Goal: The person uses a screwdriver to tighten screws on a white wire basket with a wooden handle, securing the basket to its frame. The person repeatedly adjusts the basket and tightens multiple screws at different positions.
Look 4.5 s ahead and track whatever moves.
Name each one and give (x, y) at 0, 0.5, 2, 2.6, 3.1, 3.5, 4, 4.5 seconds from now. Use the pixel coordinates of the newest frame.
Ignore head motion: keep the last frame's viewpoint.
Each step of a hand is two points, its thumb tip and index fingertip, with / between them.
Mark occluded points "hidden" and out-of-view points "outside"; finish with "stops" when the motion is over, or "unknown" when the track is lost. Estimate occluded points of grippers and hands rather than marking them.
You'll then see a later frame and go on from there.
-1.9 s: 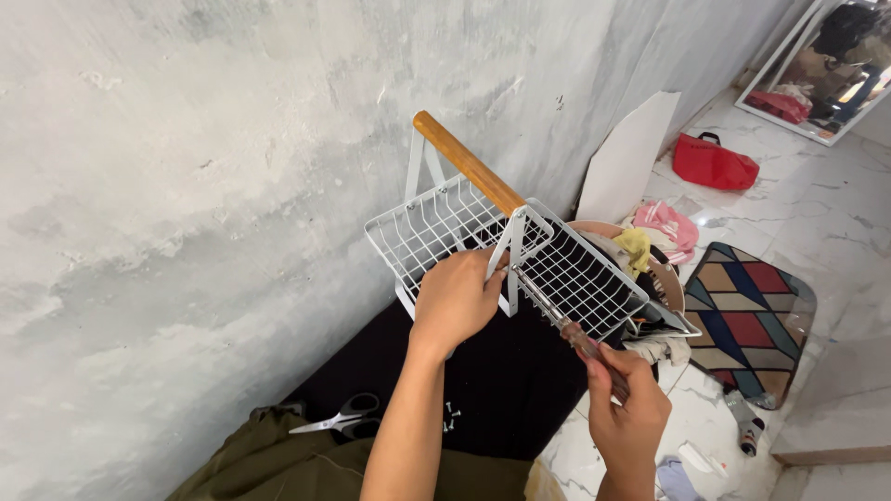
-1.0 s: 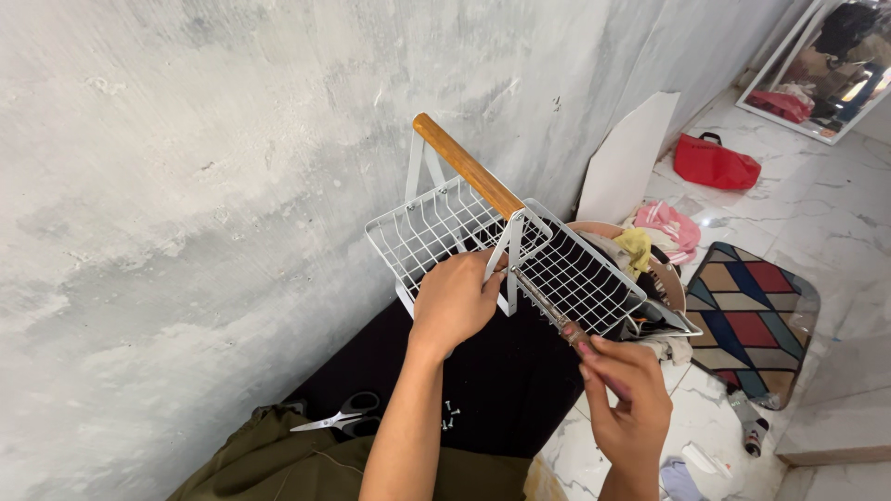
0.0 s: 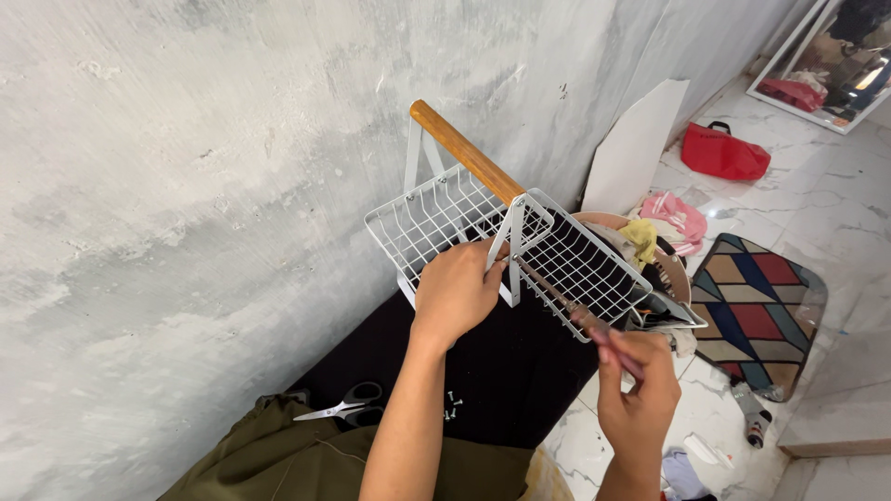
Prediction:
right hand: (606, 344)/(614, 335) (617, 344)/(626, 338) (606, 349)/(625, 330) (618, 341)/(630, 324) (619, 341)/(634, 323) (604, 346)/(615, 335) (600, 348)/(602, 340) (599, 341)/(611, 332)

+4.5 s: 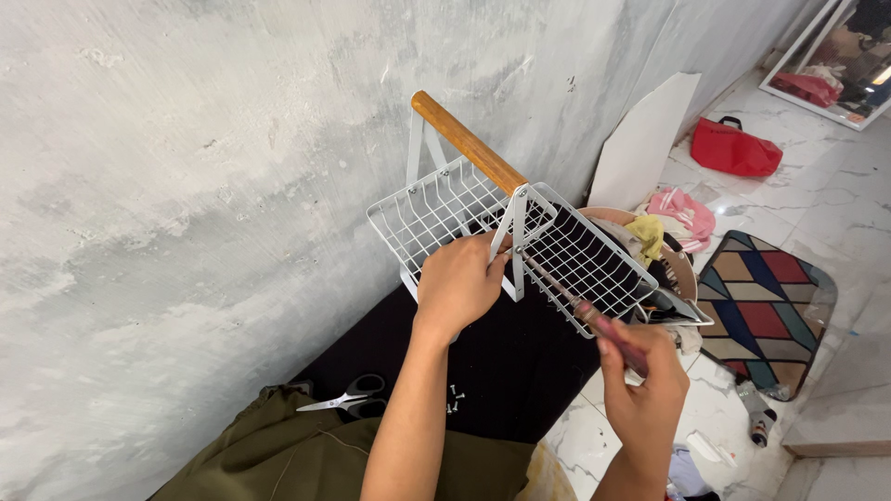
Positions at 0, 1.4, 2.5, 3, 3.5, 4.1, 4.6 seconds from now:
right hand: (606, 337)/(618, 329) (621, 337)/(630, 319) (618, 338)/(635, 321) (607, 344)/(630, 328) (608, 342)/(623, 328) (614, 348)/(625, 336) (624, 342)/(634, 334)

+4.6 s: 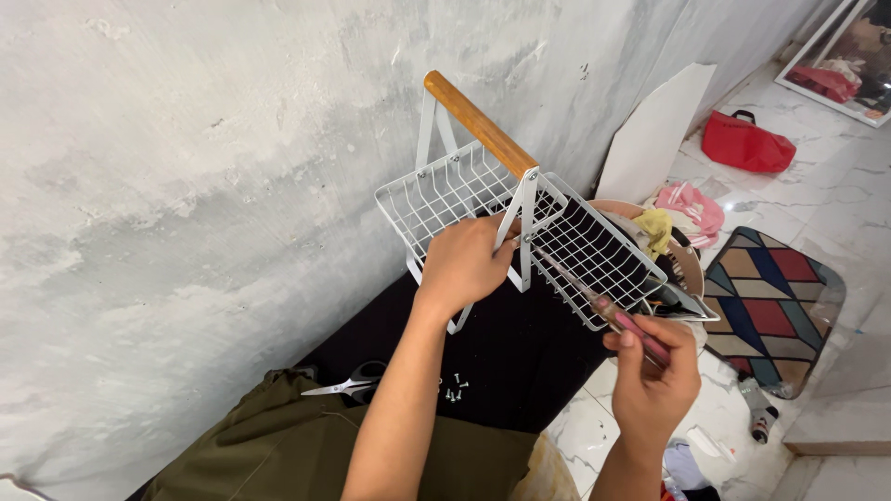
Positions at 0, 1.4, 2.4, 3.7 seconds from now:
screwdriver with pink handle: (604, 305) (509, 349) stops
left hand: (511, 245)/(518, 234) (510, 239)/(509, 233) (526, 232)/(517, 226) (427, 384)/(430, 378)
right hand: (629, 331)/(639, 323) (518, 241)/(531, 234) (523, 235)/(537, 235) (445, 391)/(447, 378)

